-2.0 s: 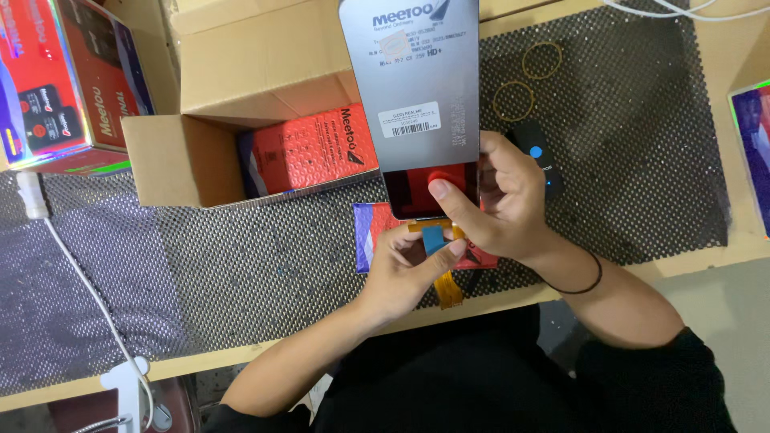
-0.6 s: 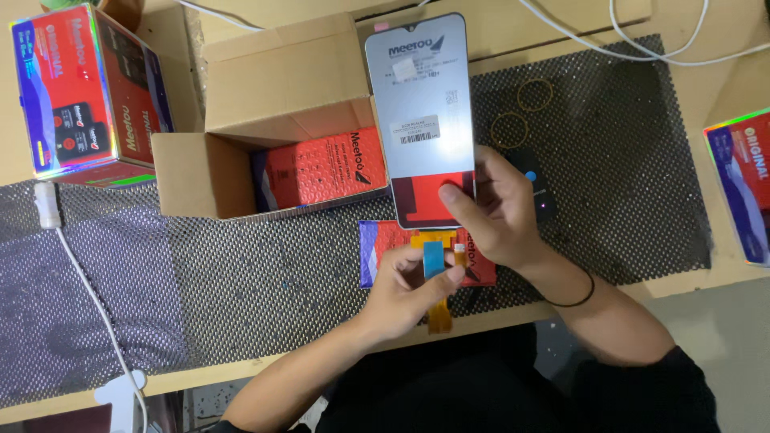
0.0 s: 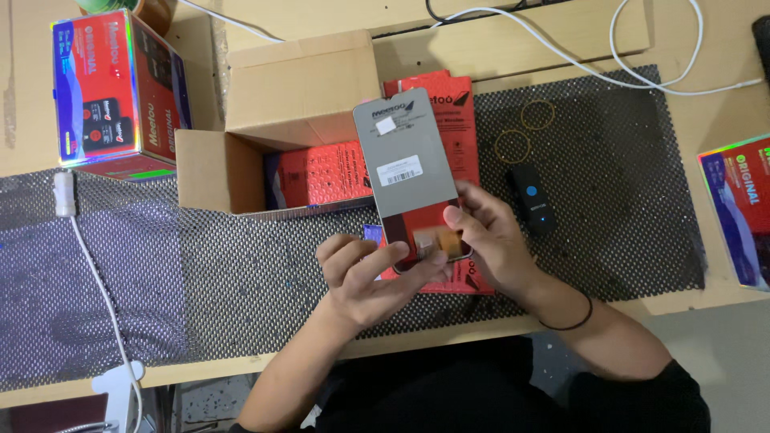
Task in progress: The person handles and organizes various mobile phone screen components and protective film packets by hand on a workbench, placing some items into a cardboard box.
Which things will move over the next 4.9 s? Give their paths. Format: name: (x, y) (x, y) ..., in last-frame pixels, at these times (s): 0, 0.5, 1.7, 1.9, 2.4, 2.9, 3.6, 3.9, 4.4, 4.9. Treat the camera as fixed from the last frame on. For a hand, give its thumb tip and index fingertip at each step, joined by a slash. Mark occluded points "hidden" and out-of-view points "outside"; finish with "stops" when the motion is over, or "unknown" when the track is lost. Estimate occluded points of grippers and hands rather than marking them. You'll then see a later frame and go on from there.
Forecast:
phone screen with orange flex cable: (411, 178) (384, 256) (449, 192) (438, 214) (436, 168) (399, 157) (391, 144) (352, 133) (342, 128) (359, 137)
clear printed protective film: hidden hidden hidden hidden (436, 168) (399, 157) (384, 150) (335, 194) (416, 236) (445, 255)
left hand: (444, 262)/(429, 266) (417, 310)/(422, 305) (420, 280)/(434, 271) (408, 283)/(405, 267) (378, 214)/(374, 203) (409, 224)/(390, 194) (400, 216)/(388, 199) (375, 215)/(358, 179) (370, 213)/(341, 179) (384, 224)/(351, 198)
right hand: (447, 204)/(427, 184) (419, 256)/(400, 267) (440, 273)/(431, 238) (443, 249)/(437, 223) (505, 155)/(536, 120) (421, 65)/(419, 47) (380, 101)/(391, 107) (361, 235)/(366, 232) (537, 204)/(520, 203) (564, 238)/(558, 219)

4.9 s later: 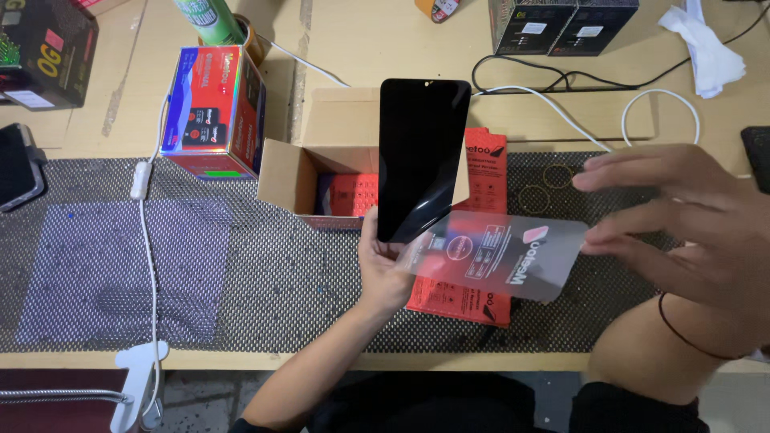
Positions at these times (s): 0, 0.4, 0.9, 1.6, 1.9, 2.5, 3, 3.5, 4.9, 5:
phone screen with orange flex cable: (422, 162) (422, 169) (396, 140) (412, 150) (470, 168) (467, 176) (445, 163) (496, 197) (483, 212) (476, 208)
clear printed protective film: (493, 254) (495, 274) (409, 264) (400, 275) (485, 237) (467, 176) (445, 163) (496, 197) hidden hidden
left hand: (431, 236)/(406, 211) (432, 241)/(405, 226) (409, 255)/(379, 222) (399, 236)/(374, 205) (421, 236)/(424, 213) (422, 234)/(431, 207) (414, 229)/(418, 200) (434, 249)/(443, 219) (463, 264)/(470, 228) (458, 260)/(460, 223)
right hand: (592, 247)/(588, 231) (593, 276)/(589, 272) (425, 321)/(443, 331) (398, 354)/(416, 352) (542, 236)/(555, 240) (669, 120)/(671, 134) (484, 252)/(429, 230) (599, 137)/(604, 52) (473, 181)/(481, 145) (472, 171)/(479, 128)

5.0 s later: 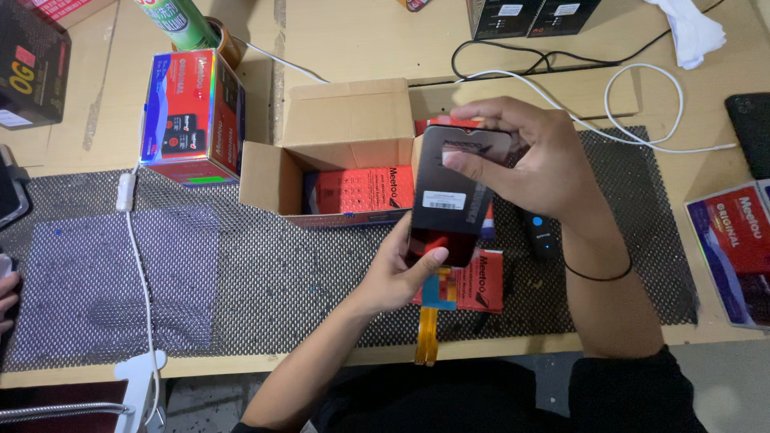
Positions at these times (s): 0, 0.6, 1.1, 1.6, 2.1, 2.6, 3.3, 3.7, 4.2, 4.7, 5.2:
phone screen with orange flex cable: (457, 196) (375, 151) (367, 159) (370, 163) (370, 165) (370, 164) (370, 164) (372, 165) (371, 165) (372, 166) (377, 173)
black handheld barcode scanner: (541, 236) (541, 236) (557, 197) (510, 189) (500, 345) (448, 336) (455, 338) (462, 334) (467, 343) (527, 189) (537, 208)
left hand: (444, 250)/(445, 213) (395, 198)/(377, 166) (390, 204)/(372, 178) (390, 207)/(371, 176) (384, 206)/(370, 178) (386, 210)/(371, 179) (385, 209)/(372, 178) (386, 210)/(371, 179) (386, 210)/(372, 179) (387, 209)/(372, 177) (389, 210)/(379, 185)
right hand: (449, 160)/(453, 116) (516, 209)/(540, 197) (576, 219)/(559, 198) (610, 191)/(561, 175) (595, 401)/(561, 323) (460, 369)/(488, 354) (453, 368)/(483, 356) (453, 364)/(491, 348) (451, 373)/(490, 356) (522, 197)/(522, 164) (517, 191)/(517, 178)

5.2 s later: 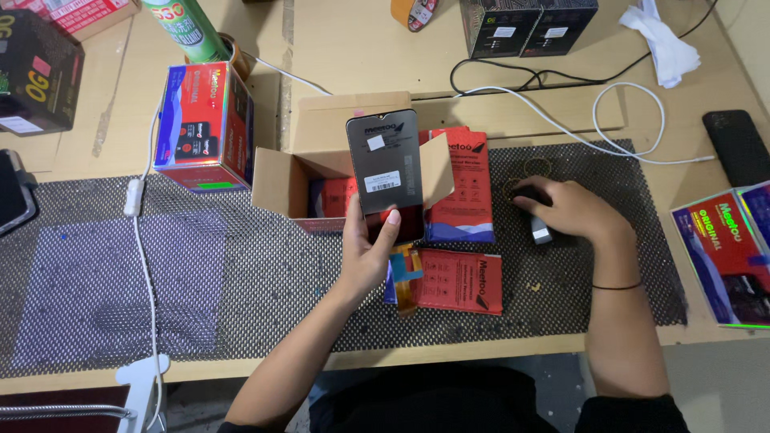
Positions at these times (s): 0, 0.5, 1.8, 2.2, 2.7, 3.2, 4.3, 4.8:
phone screen with orange flex cable: (386, 178) (443, 215) (544, 178) (523, 181) (486, 197) hidden hidden hidden
red Meetoo packet: (445, 279) (445, 279) (435, 241) (423, 237) (415, 235) (410, 230) (384, 195) (384, 195)
left hand: (397, 213)/(388, 190) (430, 246)/(431, 230) (446, 276)/(437, 213) (451, 260)/(440, 207) (449, 256)/(427, 201) (443, 249)/(424, 199) (372, 191)/(371, 187) (383, 188)/(376, 185)
right hand: (516, 198)/(515, 187) (529, 188)/(533, 147) (595, 150)/(602, 132) (582, 156)/(594, 135) (530, 184)/(544, 159) (446, 242)/(448, 203) (515, 199)/(512, 194) (499, 201)/(496, 192)

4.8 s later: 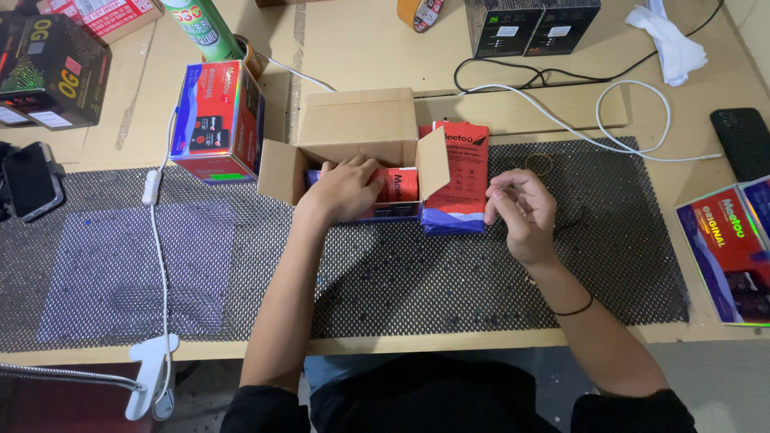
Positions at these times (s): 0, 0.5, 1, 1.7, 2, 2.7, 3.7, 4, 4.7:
phone screen with orange flex cable: hidden hidden hidden hidden hidden hidden (464, 236) (422, 194) (454, 160)
red Meetoo packet: (385, 186) (383, 194) (392, 195) (357, 198) stops
red Meetoo packet: (457, 177) (457, 177) (460, 176) (459, 228) (457, 262) (443, 245) (445, 263) stops
red Meetoo packet: hidden (389, 202) (392, 201) (356, 205) stops
left hand: (384, 179)/(379, 177) (389, 182)/(365, 192) (386, 191)/(368, 199) (445, 297)/(411, 202) (462, 301)/(432, 215) (450, 266)/(462, 220) (444, 247)/(450, 231) (408, 213)/(412, 189) (449, 247)/(455, 250)
right hand: (495, 192)/(493, 183) (497, 182)/(494, 172) (479, 179)/(496, 156) (464, 259)/(474, 241) (441, 272)/(455, 272) (470, 246)/(482, 243) (485, 213)/(473, 224) (449, 238)/(447, 233) (472, 217)/(461, 205)

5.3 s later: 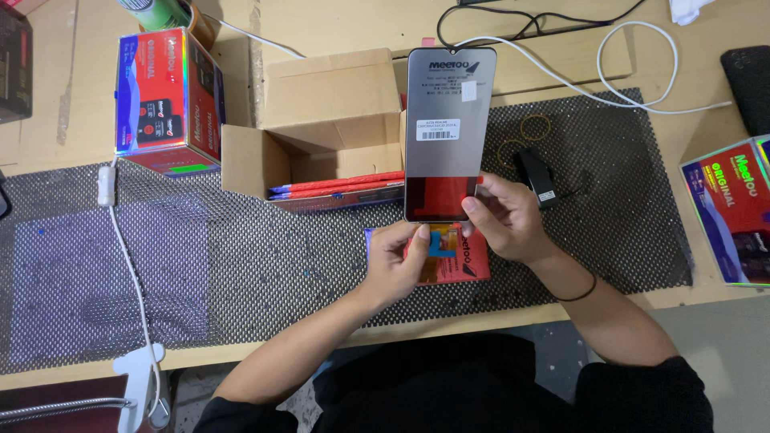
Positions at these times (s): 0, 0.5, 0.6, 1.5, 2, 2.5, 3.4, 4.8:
phone screen with orange flex cable: (448, 135) (434, 144) (431, 145) (535, 77) (521, 99) (516, 108) (522, 102) (447, 136)
left hand: (427, 227)/(426, 256) (451, 232)/(445, 225) (454, 233)/(446, 226) (475, 268)/(474, 234) (475, 284)/(477, 276) (472, 284)/(474, 278) (477, 285)/(474, 274) (464, 258)/(461, 250)
right hand: (465, 199)/(452, 180) (455, 208)/(442, 193) (454, 208)/(441, 194) (544, 141)/(532, 124) (541, 140)/(521, 131) (538, 143)/(520, 133) (542, 141)/(525, 121) (473, 205)/(461, 190)

